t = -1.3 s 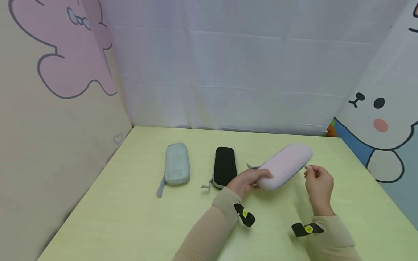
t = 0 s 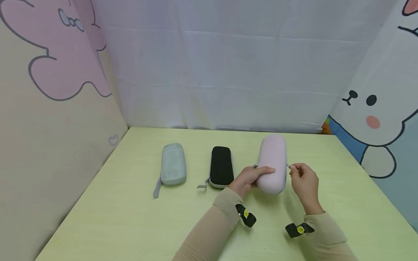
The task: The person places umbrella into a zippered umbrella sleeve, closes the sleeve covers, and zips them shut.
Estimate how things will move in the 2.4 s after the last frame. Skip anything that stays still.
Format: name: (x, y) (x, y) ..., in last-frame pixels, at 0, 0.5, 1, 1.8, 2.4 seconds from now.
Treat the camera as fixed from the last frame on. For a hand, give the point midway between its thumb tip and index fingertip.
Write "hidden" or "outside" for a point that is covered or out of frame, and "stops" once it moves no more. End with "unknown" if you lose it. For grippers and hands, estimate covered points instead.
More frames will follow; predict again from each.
pink zippered umbrella case: (272, 164) (265, 157) (259, 154) (254, 154) (250, 155)
left hand: (270, 170) (265, 162) (260, 157) (257, 153) (255, 151)
right hand: (290, 167) (285, 170) (283, 172) (286, 169) (277, 170)

